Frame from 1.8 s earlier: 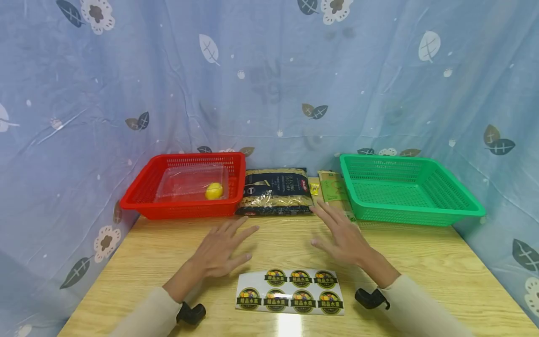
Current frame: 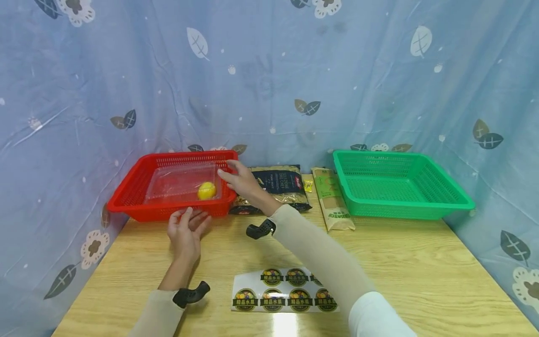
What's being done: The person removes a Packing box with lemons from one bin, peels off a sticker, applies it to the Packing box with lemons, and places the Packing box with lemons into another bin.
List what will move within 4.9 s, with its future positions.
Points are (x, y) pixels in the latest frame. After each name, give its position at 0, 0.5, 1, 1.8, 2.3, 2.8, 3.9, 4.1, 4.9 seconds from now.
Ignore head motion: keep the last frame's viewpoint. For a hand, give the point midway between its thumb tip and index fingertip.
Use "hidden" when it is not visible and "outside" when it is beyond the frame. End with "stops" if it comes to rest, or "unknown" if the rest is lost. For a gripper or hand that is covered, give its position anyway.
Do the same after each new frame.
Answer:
clear plastic box with a lemon: (184, 183) (184, 183) (183, 183) (179, 185) (180, 180) (181, 178) (205, 180) (214, 183) (248, 193)
right hand: (222, 165) (211, 163) (207, 181) (208, 180) (211, 174) (215, 171) (252, 172) (260, 174) (294, 188)

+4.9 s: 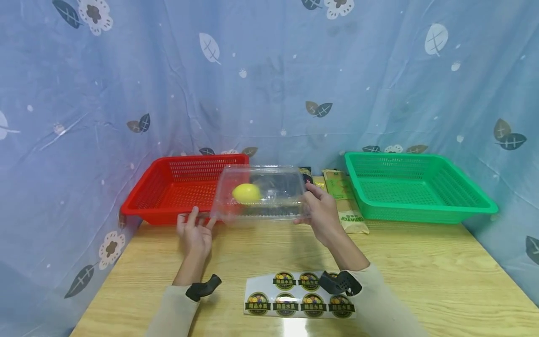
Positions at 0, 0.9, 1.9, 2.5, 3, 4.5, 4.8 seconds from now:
clear plastic box with a lemon: (259, 194) (285, 216) (295, 233) stops
left hand: (194, 209) (193, 206) (195, 214) (235, 246) (265, 285) (270, 290) (271, 290)
right hand: (306, 189) (333, 212) (339, 229) (347, 226) (313, 271) (293, 286) (293, 286)

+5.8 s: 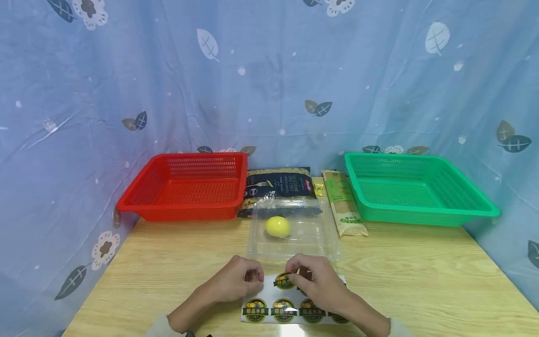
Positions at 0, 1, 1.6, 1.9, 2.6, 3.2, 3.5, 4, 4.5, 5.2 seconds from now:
round black and gold sticker: (284, 281) (287, 256) (289, 238) (292, 228) (293, 222) stops
left hand: (263, 288) (277, 257) (283, 240) (285, 232) (287, 223) (288, 222) (287, 222) (286, 222) (274, 213) (257, 217)
right hand: (287, 279) (293, 254) (295, 234) (297, 225) (297, 218) (297, 219) (298, 221) (295, 225) (303, 205) (361, 190)

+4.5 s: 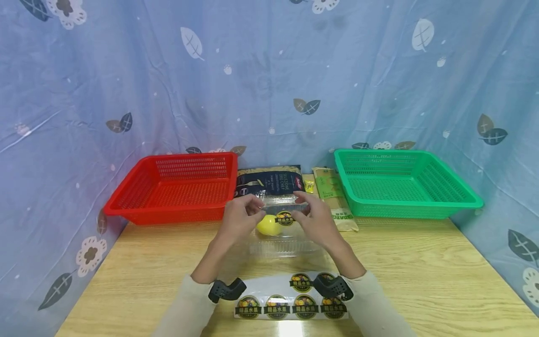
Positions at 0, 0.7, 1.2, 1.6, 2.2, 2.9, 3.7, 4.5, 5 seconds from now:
clear plastic box with a lemon: (283, 229) (283, 229) (283, 229) (286, 229) (289, 227) (306, 205) (341, 170) (379, 167) (387, 174)
round black and gold sticker: (285, 218) (285, 218) (285, 218) (286, 220) (288, 218) (303, 196) (335, 158) (376, 153) (386, 163)
left hand: (265, 212) (248, 216) (253, 218) (250, 219) (251, 220) (266, 201) (299, 167) (341, 160) (355, 163)
right hand: (294, 202) (350, 186) (397, 187) (420, 198) (422, 207) (421, 202) stops

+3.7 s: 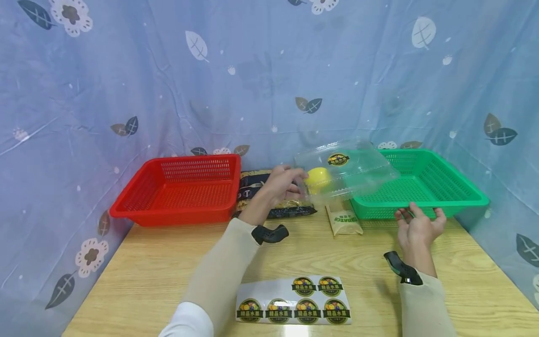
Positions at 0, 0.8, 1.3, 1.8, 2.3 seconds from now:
clear plastic box with a lemon: (344, 172) (385, 168) (394, 175) (393, 183) (392, 184)
round black and gold sticker: (338, 159) (382, 154) (393, 164) (392, 174) (391, 178)
left hand: (301, 169) (345, 161) (360, 164) (362, 173) (354, 178)

